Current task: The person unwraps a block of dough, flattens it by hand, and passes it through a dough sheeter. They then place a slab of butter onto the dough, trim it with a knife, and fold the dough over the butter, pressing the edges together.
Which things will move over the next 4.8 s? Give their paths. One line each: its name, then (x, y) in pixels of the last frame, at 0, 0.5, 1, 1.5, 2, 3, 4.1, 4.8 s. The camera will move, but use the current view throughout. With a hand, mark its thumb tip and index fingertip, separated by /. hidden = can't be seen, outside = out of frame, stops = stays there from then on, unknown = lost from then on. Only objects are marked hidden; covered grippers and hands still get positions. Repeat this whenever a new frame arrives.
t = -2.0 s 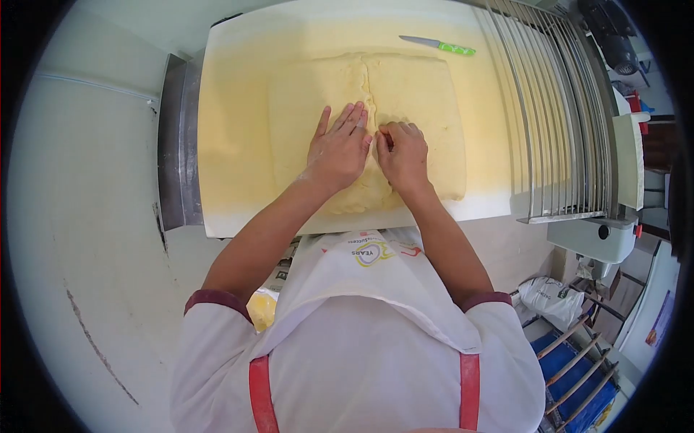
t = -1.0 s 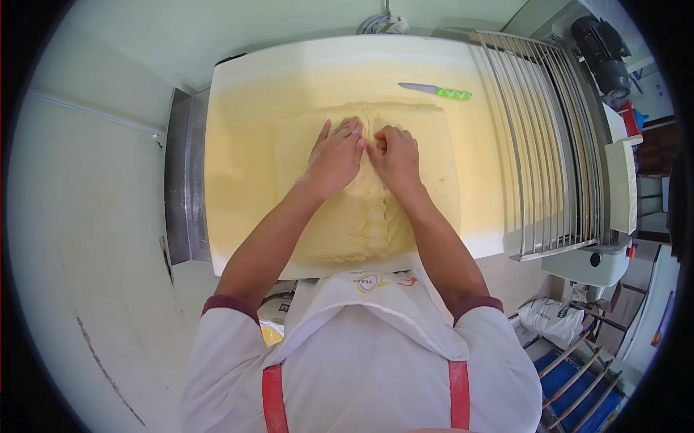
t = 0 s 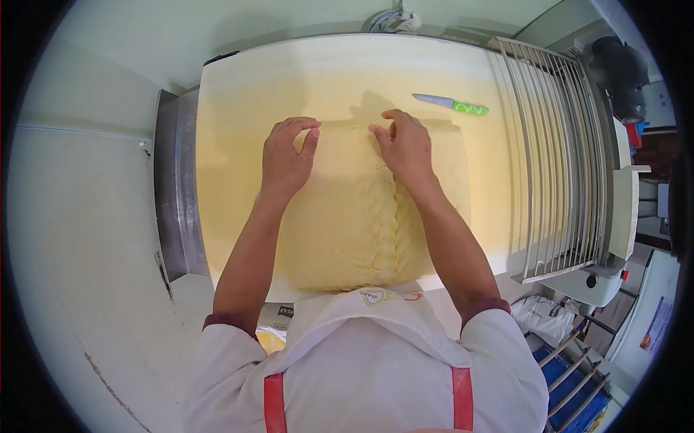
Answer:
folded yellow dough slab: (375, 204) (371, 201) (352, 199) (371, 194) stops
green-handled knife: (452, 104) (450, 103) (476, 153) (470, 161) (471, 273) (260, 158) (291, 289) (490, 282)
left hand: (315, 130)/(318, 124) (377, 122)/(372, 126) (368, 126)/(362, 130) (468, 187)/(469, 153) (467, 185)/(468, 153) (252, 154)/(255, 147) (284, 294)/(281, 281) (301, 262)/(286, 247)
right hand: (382, 126)/(387, 129) (466, 104)/(461, 92) (487, 165)/(488, 150) (483, 174)/(482, 159) (482, 286)/(486, 272) (415, 309)/(415, 293) (393, 315)/(388, 301) (502, 285)/(497, 292)

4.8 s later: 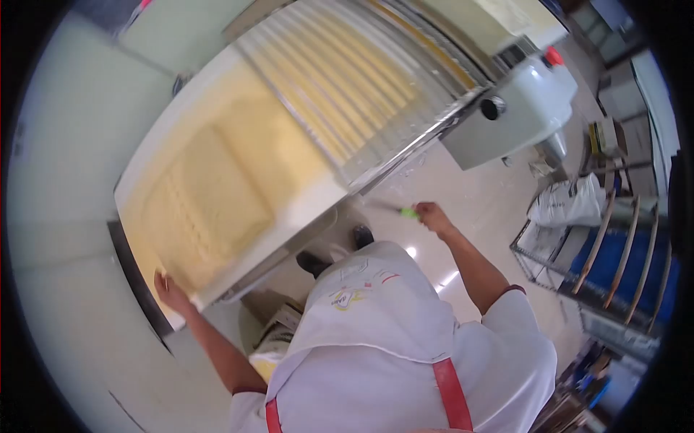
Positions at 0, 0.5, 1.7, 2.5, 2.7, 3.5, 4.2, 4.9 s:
folded yellow dough slab: (204, 206) (204, 206) (204, 206) (204, 206) (204, 206) (211, 215) (205, 212) (204, 161)
left hand: (169, 273)/(163, 268) (169, 274)/(172, 270) (184, 290)/(183, 286) (190, 263)/(170, 248) (158, 214)/(143, 208) (148, 215)/(157, 221) (146, 203)/(150, 198) (137, 144)/(140, 144)
right hand: (408, 205)/(413, 216) (406, 191)/(408, 177) (416, 51)/(426, 52) (221, 244)/(226, 233) (439, 124)/(430, 117) (198, 142)/(217, 134) (182, 169)/(184, 177) (224, 94)/(242, 78)

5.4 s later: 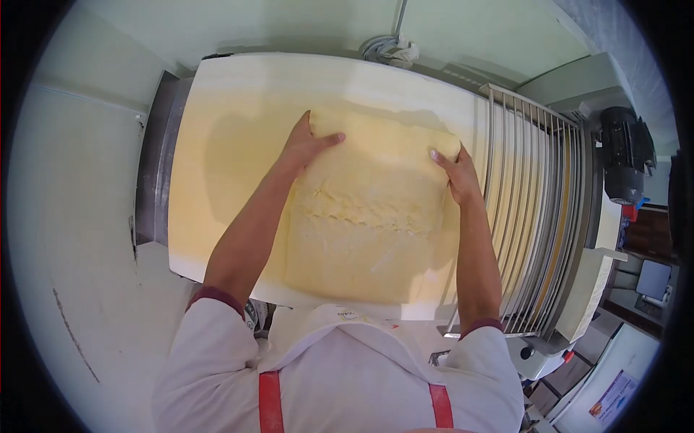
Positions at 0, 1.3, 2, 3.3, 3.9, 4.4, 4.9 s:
folded yellow dough slab: (369, 206) (362, 204) (365, 208) (362, 222) (353, 221) (348, 225) (342, 230)
left hand: (344, 128)/(328, 113) (318, 141)/(305, 114) (316, 139)/(304, 112) (314, 274)/(310, 256) (307, 277)/(305, 259) (286, 279)/(296, 276) (298, 270)/(293, 241)
right hand: (432, 150)/(439, 138) (338, 116)/(367, 86) (409, 120)/(439, 98) (373, 259)/(406, 235) (342, 248)/(379, 225) (281, 246)/(312, 219) (345, 235)/(386, 211)

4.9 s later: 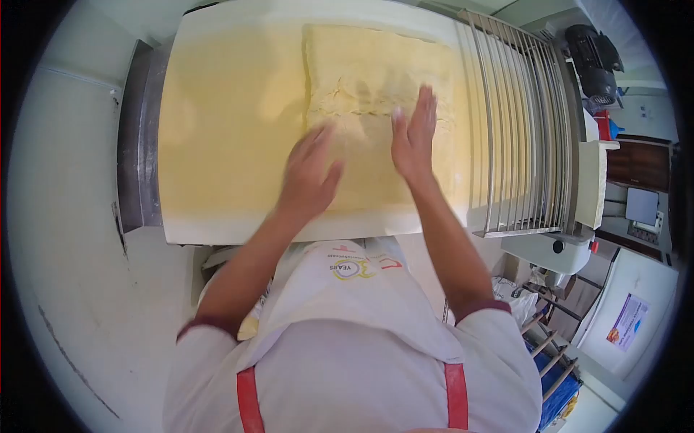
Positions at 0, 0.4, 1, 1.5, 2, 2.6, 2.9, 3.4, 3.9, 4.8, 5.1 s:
left hand: (341, 161)/(332, 129) (363, 107)/(358, 76) (409, 102)/(406, 72) (445, 109)/(446, 81) (454, 136)/(452, 109) (422, 128)/(418, 93) (393, 123)/(381, 91) (373, 115)/(361, 78) (411, 165)/(403, 129) (477, 296)/(465, 299) (533, 291)/(530, 284)
right hand: (384, 116)/(418, 89) (312, 81)/(331, 48) (362, 67)/(383, 38) (412, 73)/(432, 48) (422, 109)/(435, 77) (375, 107)/(390, 67) unknown

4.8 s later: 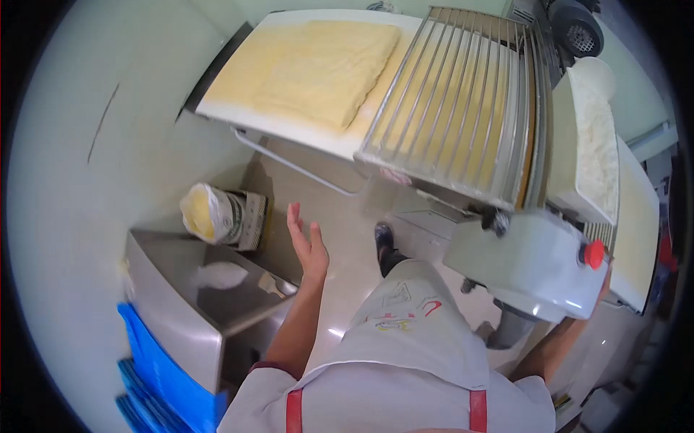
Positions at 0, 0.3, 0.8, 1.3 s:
gray dough sheeter adjustment lever: (507, 330) (507, 330) (505, 340) (509, 345)
left hand: (314, 223)/(292, 205) (452, 333)/(450, 314) (518, 340)/(517, 339) (515, 349)/(518, 344)
right hand: (610, 261)/(600, 249) (608, 253)/(592, 240) (603, 258)/(593, 257) (593, 324)/(603, 313)

